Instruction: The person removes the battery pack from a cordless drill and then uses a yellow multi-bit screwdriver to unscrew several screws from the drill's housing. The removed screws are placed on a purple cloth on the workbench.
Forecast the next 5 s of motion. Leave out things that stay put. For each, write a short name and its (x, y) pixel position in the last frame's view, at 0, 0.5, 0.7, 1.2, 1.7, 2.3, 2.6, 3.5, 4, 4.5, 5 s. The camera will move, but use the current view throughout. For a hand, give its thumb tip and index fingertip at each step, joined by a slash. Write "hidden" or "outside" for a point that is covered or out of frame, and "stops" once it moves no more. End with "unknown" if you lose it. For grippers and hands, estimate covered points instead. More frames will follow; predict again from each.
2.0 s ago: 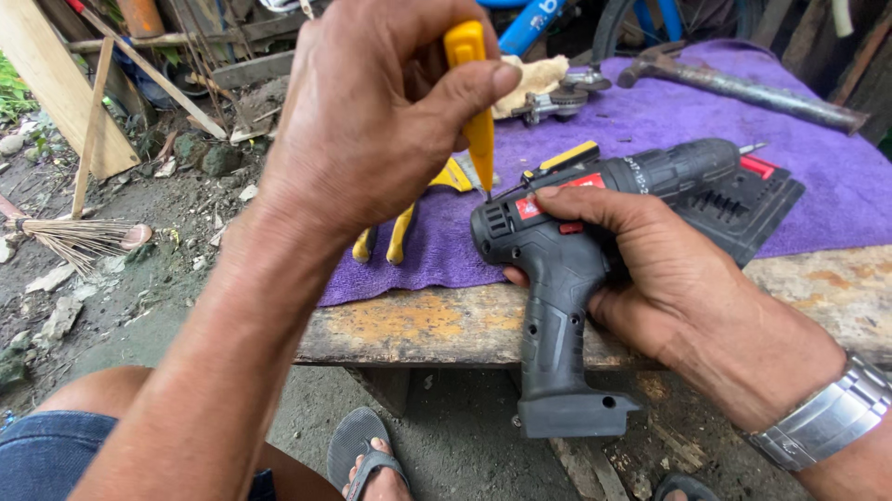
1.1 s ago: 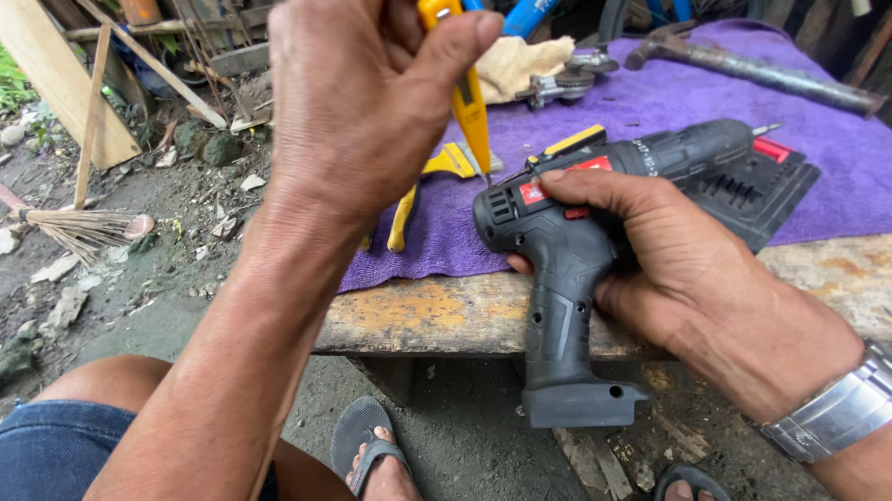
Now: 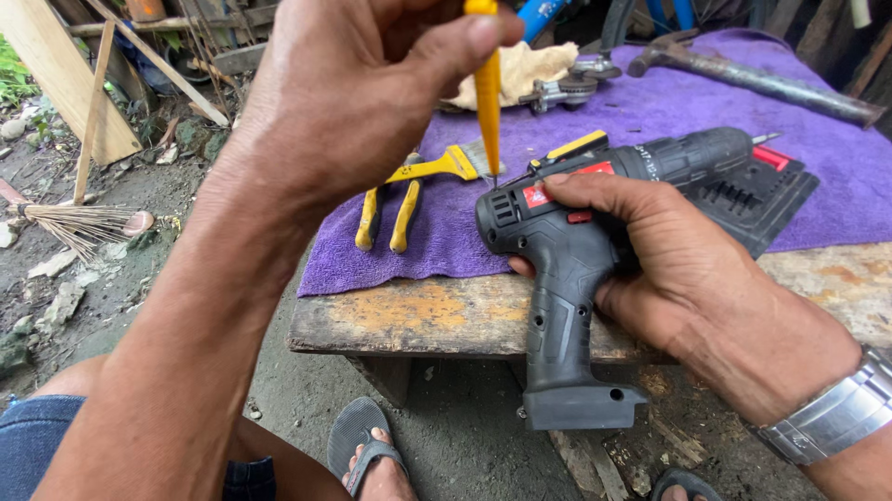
black cordless drill: (577, 228) (575, 225) (573, 224) (576, 224) (576, 223) (574, 223) (573, 226) (575, 231) (582, 233) (603, 242) (609, 186)
yellow screwdriver: (486, 86) (472, 88) (471, 84) (473, 89) (456, 102) (454, 97) (435, 100) (479, 147) (457, 137) (449, 133) (414, 74)
small housing screw: hidden hidden hidden hidden (496, 185) (495, 185) hidden hidden hidden hidden (496, 220)
left hand: (495, 12)/(475, 38) (498, 11)/(460, 38) (475, 4)/(469, 28) (493, 21)/(498, 14) (510, 13)/(461, 22) (494, 33)/(478, 42) (481, 141)/(473, 144) (471, 181)/(453, 179) (472, 178)/(451, 173) (481, 172)/(456, 168) (397, 4)/(415, 51)
right hand: (557, 178)/(552, 184) (555, 173)/(555, 178) (556, 174)/(552, 178) (556, 172)/(556, 177) (558, 171)/(560, 174) (559, 171)/(558, 176) (555, 174)/(556, 179) (554, 179)/(552, 184) (566, 175)/(557, 186) (593, 168)/(585, 175) (687, 90)/(673, 91)

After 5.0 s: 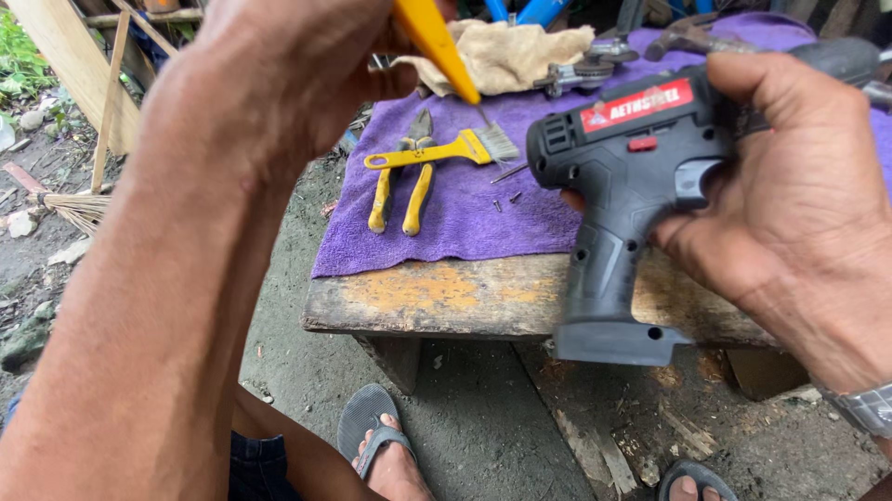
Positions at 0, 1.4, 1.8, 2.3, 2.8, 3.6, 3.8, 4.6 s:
black cordless drill: (634, 164) (596, 180) (600, 182) (594, 228) (588, 236) (566, 256) (561, 278) (576, 207)
yellow screwdriver: (435, 42) (542, 46) (561, 61) (606, 96) (647, 62) (670, 42) (672, 28) (694, 70)
left hand: outside/(437, 17) (585, 86)/(584, 14) (573, 113)/(571, 48) (602, 135)/(629, 79) (614, 127)/(628, 86) (684, 55)/(668, 5) (699, 55)/outside (717, 8)/(743, 4)
right hand: (725, 60)/(706, 64) (717, 70)/(627, 84) (722, 68)/(623, 86) (691, 87)/(623, 123) (680, 95)/(611, 115) (644, 114)/(597, 121) (652, 109)/(589, 98) (665, 119)/(606, 125)

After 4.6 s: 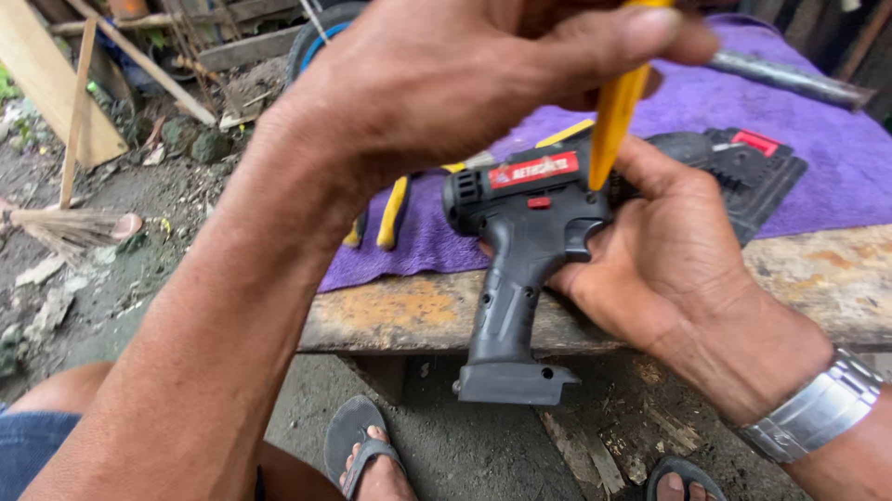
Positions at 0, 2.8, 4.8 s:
yellow screwdriver: (619, 97) (617, 117) (579, 129)
left hand: (629, 45)/(659, 36) (603, 91)/(627, 64) (621, 41)/(577, 67)

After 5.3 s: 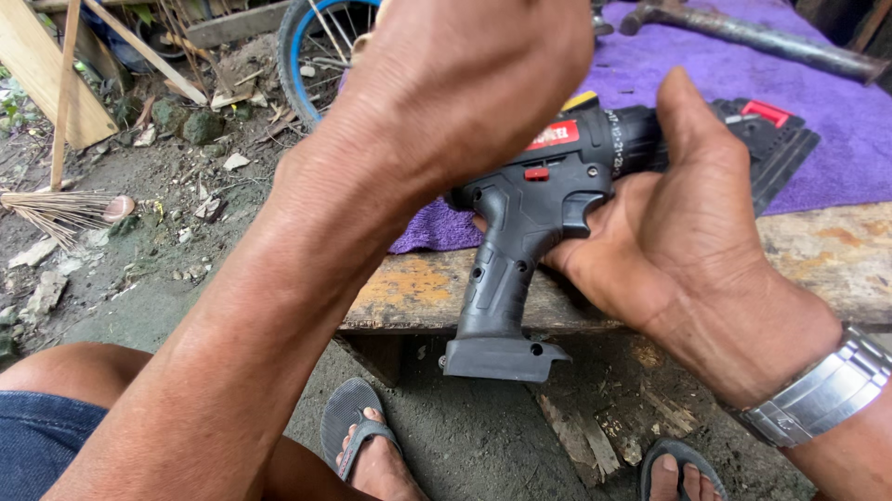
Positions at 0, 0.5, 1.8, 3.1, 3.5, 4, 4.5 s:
black cordless drill: (534, 195) (541, 245) (553, 219) (615, 136) (664, 65) (684, 38) (654, 1)
yellow screwdriver: (588, 116) (583, 141) (503, 74) (415, 158) (394, 201) (390, 257) (454, 255)
left hand: (554, 36)/(546, 38) (594, 159)/(603, 144) (532, 107)/(520, 109) (499, 121)/(483, 140) (496, 86)/(492, 111) (549, 71)/(531, 174) (580, 134)/(566, 167)
right hand: (667, 66)/(591, 90) (722, 68)/(566, 87) (662, 93)/(588, 121) outside/(685, 28) outside outside (625, 26)/(598, 9)

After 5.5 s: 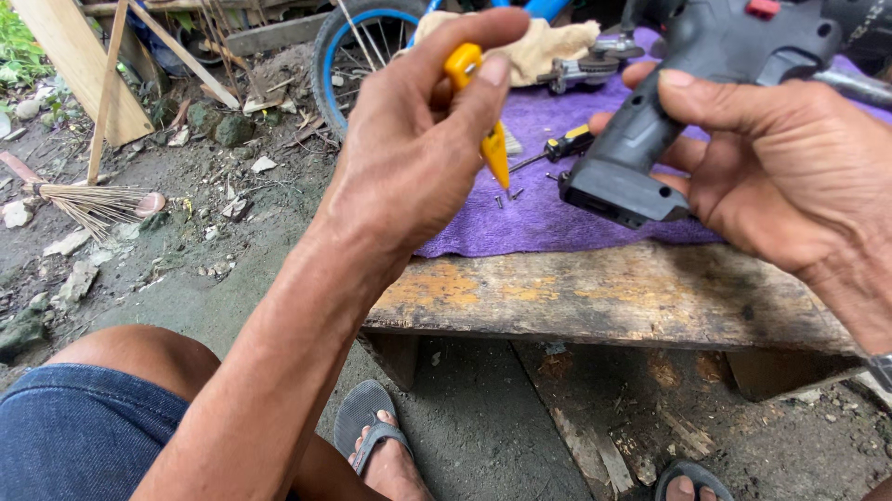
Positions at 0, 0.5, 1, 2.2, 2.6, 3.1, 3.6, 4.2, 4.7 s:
black cordless drill: (718, 49) (695, 75) (703, 84) (710, 83) (700, 84) (706, 83) (710, 88) stops
yellow screwdriver: (486, 128) (467, 127) (469, 159) (465, 156) (486, 147) (490, 143) (495, 134) (492, 152) (509, 143)
left hand: (495, 76)/(514, 36) (480, 113)/(469, 102) (503, 152)/(462, 133) (517, 129)/(456, 123) (519, 123)/(497, 72) (525, 130)/(503, 114) (531, 133)/(533, 77) (515, 129)/(500, 130) (525, 112)/(520, 85)
right hand: (678, 77)/(659, 62) (642, 111)/(631, 103) (639, 119)/(626, 112) (639, 120)/(634, 107) (633, 124)/(631, 107) (637, 123)/(638, 109) (639, 118)/(640, 101) stops

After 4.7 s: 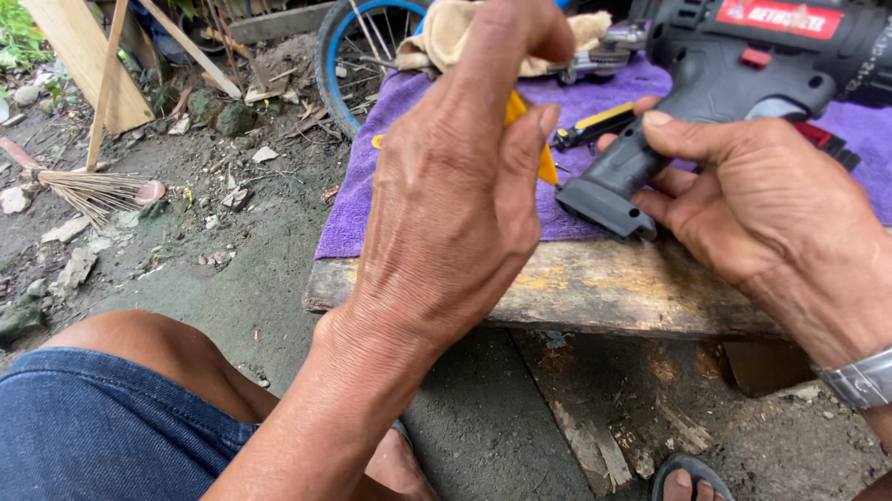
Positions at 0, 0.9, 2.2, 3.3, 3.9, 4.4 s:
yellow screwdriver: (530, 132) (511, 159) (523, 210) hidden (506, 220) (526, 202)
left hand: (546, 101)/(544, 73) (527, 148)/(509, 105) (509, 223)/(471, 225) (487, 240)/(489, 214) (515, 237)/(472, 215) (483, 209)/(489, 191)
right hand: (657, 117)/(656, 97) (659, 115)/(657, 95) (636, 138)/(657, 106) (628, 154)/(629, 137) (626, 157)/(635, 128) (628, 152)/(636, 124)

